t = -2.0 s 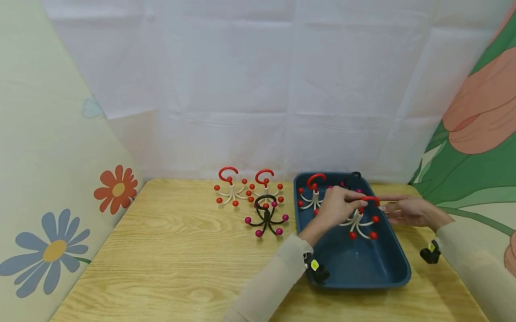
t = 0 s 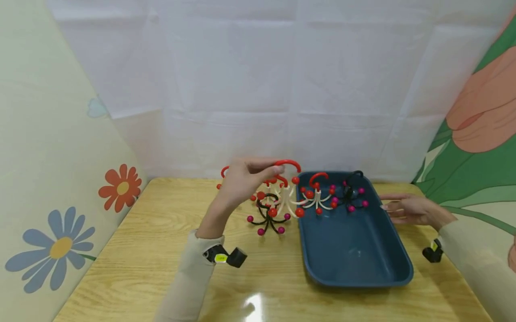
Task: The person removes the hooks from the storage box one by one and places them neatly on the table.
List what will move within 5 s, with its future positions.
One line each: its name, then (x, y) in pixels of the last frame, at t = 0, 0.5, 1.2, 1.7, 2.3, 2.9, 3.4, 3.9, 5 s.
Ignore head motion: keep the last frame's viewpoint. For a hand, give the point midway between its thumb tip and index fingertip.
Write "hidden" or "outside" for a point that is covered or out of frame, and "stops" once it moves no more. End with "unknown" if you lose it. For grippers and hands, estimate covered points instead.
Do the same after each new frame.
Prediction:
cream multi-prong hook with red top and red ball tips: (285, 191) (248, 194) (222, 210) (224, 211) (229, 214) stops
left hand: (267, 167) (225, 172) (200, 190) (202, 193) (207, 196) (207, 197) (208, 196) (216, 186) (273, 162)

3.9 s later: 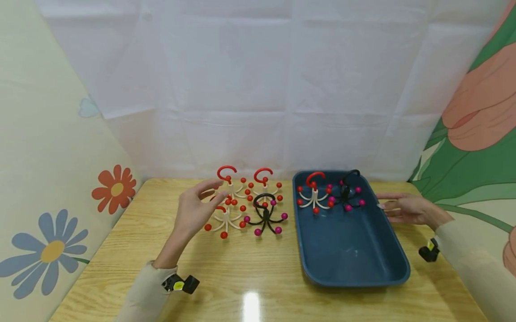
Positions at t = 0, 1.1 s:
left hand: (212, 187) (269, 162)

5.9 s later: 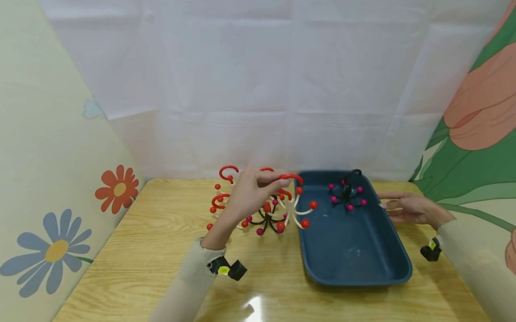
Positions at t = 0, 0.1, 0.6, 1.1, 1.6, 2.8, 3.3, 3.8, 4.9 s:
cream multi-prong hook with red top and red ball tips: (290, 204) (288, 207) (278, 223) (266, 236) (263, 244) stops
left hand: (273, 180) (270, 183) (260, 200) (248, 213) (246, 223) (249, 224) (260, 208) (283, 190) (319, 158)

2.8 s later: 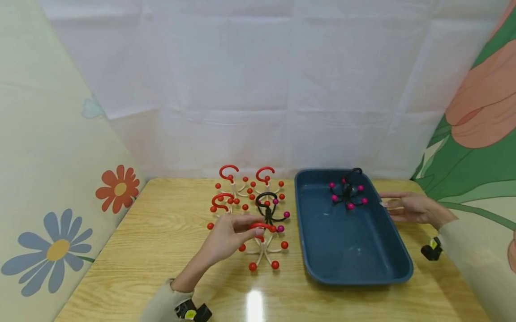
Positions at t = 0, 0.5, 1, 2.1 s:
left hand: (249, 223) (260, 207) (282, 189) (319, 157)

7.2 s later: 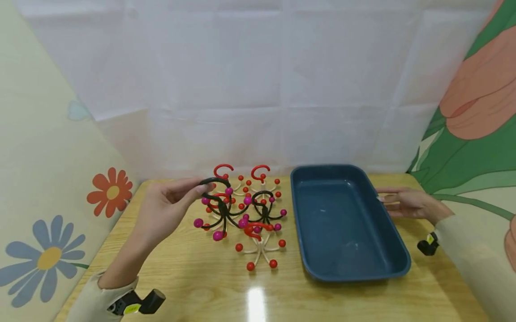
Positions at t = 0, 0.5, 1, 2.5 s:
black multi-prong hook with magenta ball tips: (223, 208) (207, 231) (212, 245) (215, 250)
left hand: (194, 184) (178, 209) (185, 223) (187, 229)

